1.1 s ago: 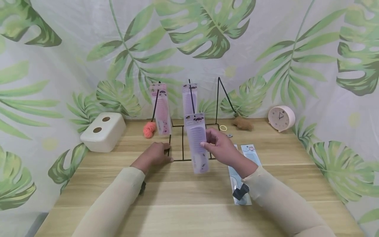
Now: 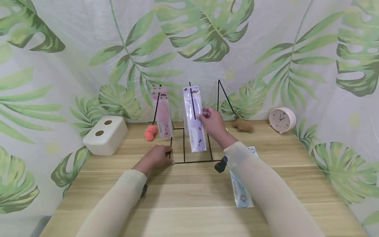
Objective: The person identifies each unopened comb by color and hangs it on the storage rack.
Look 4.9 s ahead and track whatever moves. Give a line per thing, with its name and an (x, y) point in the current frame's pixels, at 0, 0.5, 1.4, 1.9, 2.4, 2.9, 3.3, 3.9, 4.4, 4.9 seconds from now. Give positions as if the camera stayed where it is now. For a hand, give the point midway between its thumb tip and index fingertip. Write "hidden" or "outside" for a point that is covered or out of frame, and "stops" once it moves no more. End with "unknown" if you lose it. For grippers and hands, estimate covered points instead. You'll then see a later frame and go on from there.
purple packaged comb: (195, 119) (191, 114) (191, 112) stops
blue packaged comb: (253, 151) (253, 151) (253, 151) (253, 151) (253, 151) (263, 175) (267, 168) (262, 138) (238, 140) (232, 138)
right hand: (191, 113) (189, 111) (189, 114) (207, 133) (243, 163) (254, 164) (260, 154) (259, 135) (235, 139) (230, 136)

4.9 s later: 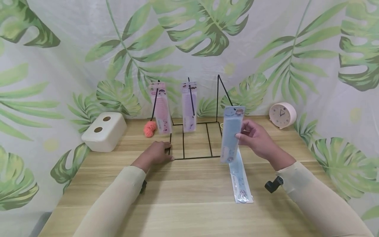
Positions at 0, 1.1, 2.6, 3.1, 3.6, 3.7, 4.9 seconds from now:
blue packaged comb: (231, 134) (220, 106) (214, 104) stops
blue packaged comb: (239, 173) (239, 173) (229, 169) (244, 172) (254, 172) (255, 171) (238, 137)
right hand: (229, 133) (218, 102) (227, 152) (242, 164) (251, 162) (251, 161) (238, 136)

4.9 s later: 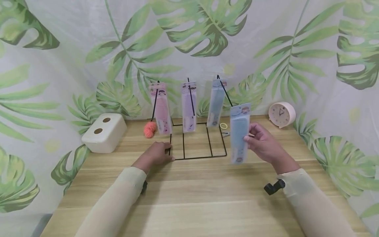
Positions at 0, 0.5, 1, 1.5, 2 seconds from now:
blue packaged comb: (239, 134) (236, 135) (226, 121) (220, 110) (218, 104)
right hand: (238, 135) (235, 136) (223, 118) (217, 108) (213, 108)

